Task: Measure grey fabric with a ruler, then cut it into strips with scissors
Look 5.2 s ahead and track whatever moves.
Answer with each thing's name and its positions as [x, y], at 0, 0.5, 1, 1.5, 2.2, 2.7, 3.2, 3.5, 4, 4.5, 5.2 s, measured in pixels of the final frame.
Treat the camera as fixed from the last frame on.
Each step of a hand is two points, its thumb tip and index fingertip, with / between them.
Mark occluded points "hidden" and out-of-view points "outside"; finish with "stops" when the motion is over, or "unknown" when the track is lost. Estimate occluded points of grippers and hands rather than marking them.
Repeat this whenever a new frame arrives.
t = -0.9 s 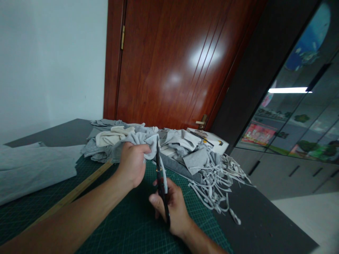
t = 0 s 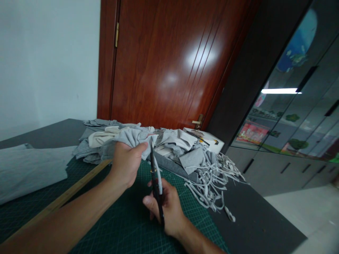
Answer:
right hand: [140, 202]/[147, 189] [142, 202]/[147, 189] [145, 205]/[147, 189] [146, 207]/[147, 190] [144, 209]/[145, 192] [145, 208]/[146, 191] [145, 208]/[146, 191] [144, 210]/[146, 192] [145, 206]/[146, 190] [148, 207]/[146, 190] [147, 203]/[147, 190]

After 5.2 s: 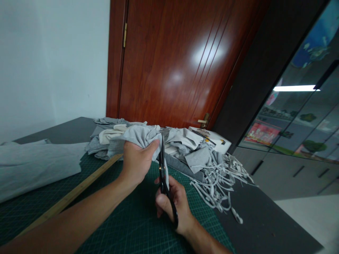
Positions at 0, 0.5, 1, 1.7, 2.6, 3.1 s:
black scissors: [163, 176] [163, 176] [163, 176] [164, 175] [176, 166] [175, 165]
grey fabric piece: [141, 135] [141, 135] [141, 135] [141, 135] [147, 172] [147, 170]
right hand: [156, 198]/[154, 186] [153, 197]/[155, 187] [152, 195]/[155, 187] [150, 192]/[156, 185] [168, 173]/[170, 173] [161, 180]/[170, 173]

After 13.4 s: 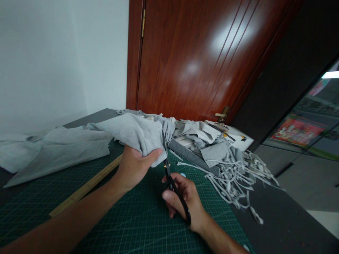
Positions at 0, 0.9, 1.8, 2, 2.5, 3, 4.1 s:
black scissors: [168, 174] [169, 173] [171, 173] [171, 173] [171, 172] [169, 171] [163, 179]
grey fabric piece: [137, 133] [138, 133] [142, 136] [142, 136] [142, 136] [146, 145] [138, 142]
left hand: [162, 148]/[152, 131] [162, 149]/[153, 132] [164, 153]/[159, 146] [164, 153]/[160, 146] [165, 153]/[159, 144] [155, 137]/[146, 122] [157, 140]/[147, 129]
right hand: [157, 199]/[162, 184] [156, 199]/[163, 184] [158, 202]/[164, 183] [157, 202]/[164, 183] [156, 196]/[164, 182] [155, 194]/[164, 182] [151, 218]/[156, 190]

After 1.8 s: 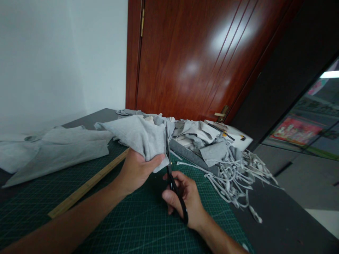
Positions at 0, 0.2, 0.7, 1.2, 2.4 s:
black scissors: [170, 172] [170, 172] [170, 171] [169, 171] [162, 179]
grey fabric piece: [141, 135] [141, 135] [141, 135] [145, 145] [137, 142]
left hand: [163, 153]/[158, 146] [163, 153]/[159, 146] [164, 153]/[158, 144] [154, 137]/[145, 122] [156, 140]/[146, 129]
right hand: [157, 201]/[163, 182] [156, 201]/[163, 182] [155, 196]/[163, 182] [154, 194]/[163, 182] [150, 217]/[156, 189]

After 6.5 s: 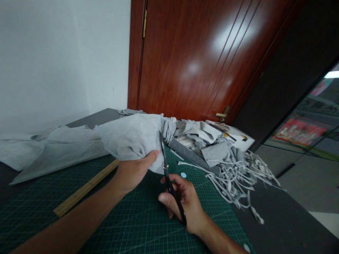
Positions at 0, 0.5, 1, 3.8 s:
grey fabric piece: [135, 138] hidden hidden [139, 145]

